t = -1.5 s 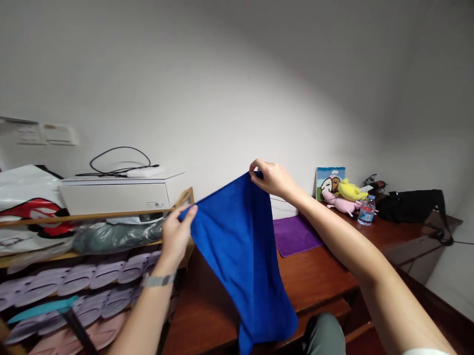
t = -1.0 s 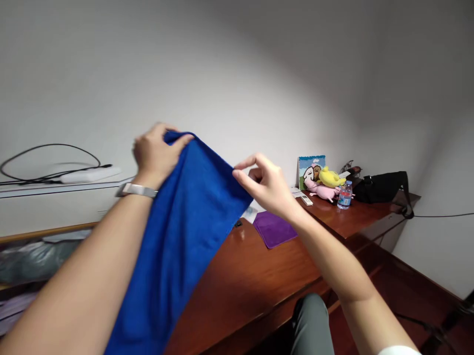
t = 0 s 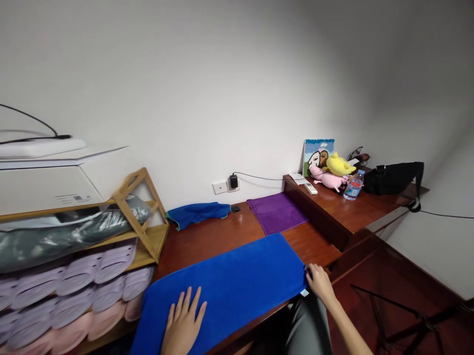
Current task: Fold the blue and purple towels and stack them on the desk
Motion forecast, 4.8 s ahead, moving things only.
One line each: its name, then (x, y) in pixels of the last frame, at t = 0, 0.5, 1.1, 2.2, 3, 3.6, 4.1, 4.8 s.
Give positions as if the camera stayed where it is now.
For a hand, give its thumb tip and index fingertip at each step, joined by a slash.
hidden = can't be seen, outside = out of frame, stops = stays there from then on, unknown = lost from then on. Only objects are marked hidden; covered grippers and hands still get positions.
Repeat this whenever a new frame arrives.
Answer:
blue towel with white tag: (226, 289) (229, 288) (237, 288) (235, 284) (232, 289) (235, 291) (238, 286) (235, 281)
left hand: (201, 310)/(199, 291) (190, 286)/(186, 272) (182, 285)/(177, 273) (175, 283)/(173, 269) (173, 286)/(169, 271) (229, 264)/(231, 253) (182, 273)/(176, 263) (192, 275)/(188, 262)
right hand: (308, 271)/(305, 272) (259, 254)/(258, 245) (229, 270)/(227, 255) (280, 240)/(281, 231) (286, 245)/(288, 235) (231, 261)/(230, 251) (291, 241)/(292, 233) (284, 242)/(285, 234)

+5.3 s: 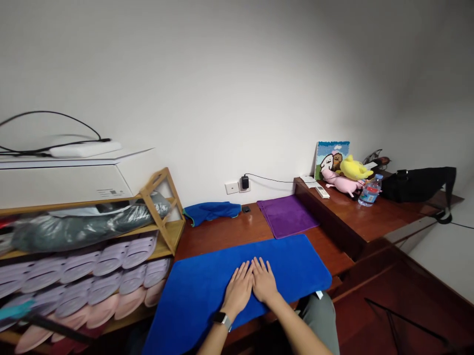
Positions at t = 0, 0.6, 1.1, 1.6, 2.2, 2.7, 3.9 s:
left hand: (250, 278)/(253, 263) (170, 307)/(171, 290) (243, 269)/(243, 256) (195, 271)/(190, 260) (236, 259)/(236, 249) (184, 272)/(183, 260) (214, 273)/(214, 259)
right hand: (251, 274)/(250, 261) (311, 261)/(310, 251) (254, 263)/(253, 251) (299, 246)/(300, 238) (258, 252)/(257, 242) (299, 243)/(299, 235) (284, 246)/(285, 238)

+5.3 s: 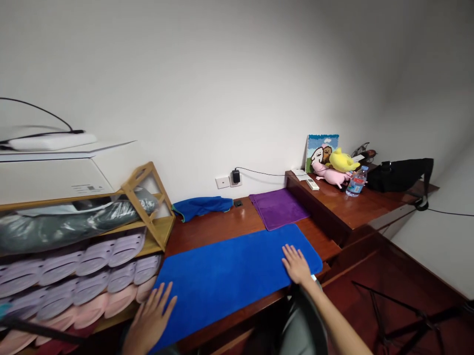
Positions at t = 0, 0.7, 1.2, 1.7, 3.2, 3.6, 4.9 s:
blue towel with white tag: (231, 274) (232, 270) (235, 275) (234, 277) (190, 301) (177, 301) (201, 265)
right hand: (282, 260)/(281, 248) (295, 226)/(296, 226) (294, 226)/(296, 229) (285, 216)/(286, 216) (164, 270)/(157, 267) (179, 243)/(187, 237) (265, 210)/(266, 211)

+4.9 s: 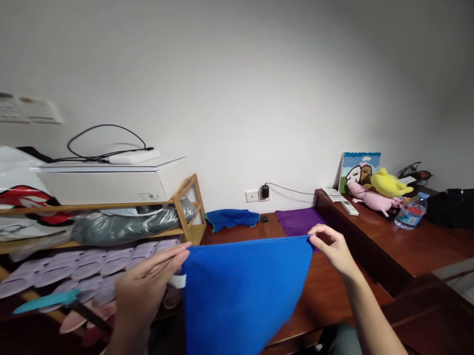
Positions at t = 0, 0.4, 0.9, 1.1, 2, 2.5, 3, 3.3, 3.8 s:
blue towel with white tag: (241, 291) (251, 286) (252, 279) stops
right hand: (309, 238)/(308, 237) (274, 235)/(274, 240) (262, 238)/(261, 235) (246, 249)/(246, 240) (267, 245)/(268, 237) (259, 258)/(261, 248) (251, 247)/(252, 238) (248, 246)/(248, 240) (266, 243)/(269, 235)

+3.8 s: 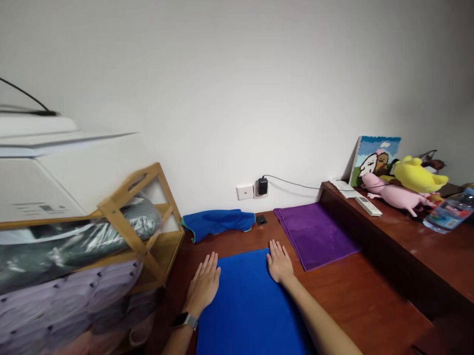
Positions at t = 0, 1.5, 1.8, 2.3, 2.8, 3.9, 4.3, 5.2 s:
blue towel with white tag: (247, 304) (250, 319) (250, 320) (251, 319) (251, 343) (258, 338) (256, 323) (253, 334)
left hand: (219, 270)/(218, 255) (212, 285)/(208, 269) (241, 291)/(242, 268) (239, 305)/(239, 283) (230, 311)/(222, 282) (234, 338)/(234, 305) outside/(256, 335) (240, 276)/(237, 252)
right hand: (266, 256)/(268, 243) (276, 266)/(278, 251) (251, 281)/(252, 260) (257, 295)/(257, 276) (274, 291)/(275, 266) (274, 324)/(272, 294) outside/(254, 327) (261, 263)/(261, 243)

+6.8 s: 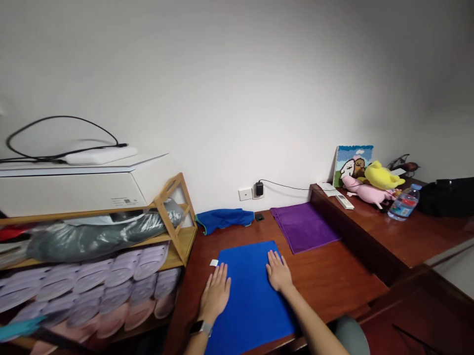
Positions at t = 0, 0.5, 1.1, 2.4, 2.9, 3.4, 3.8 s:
blue towel with white tag: (250, 294) (251, 295) (251, 291) (249, 286) (247, 288) (248, 285) (244, 302)
left hand: (232, 277)/(229, 264) (248, 302)/(249, 281) (219, 326)/(217, 303) (240, 266)/(239, 253) (228, 260)/(226, 250) (218, 265)/(216, 255) (198, 299)/(204, 278)
right hand: (265, 264)/(265, 252) (257, 292)/(256, 273) (280, 298)/(282, 279) (254, 257)/(254, 244) (263, 251)/(265, 241) (272, 251)/(273, 240) (294, 318)/(285, 303)

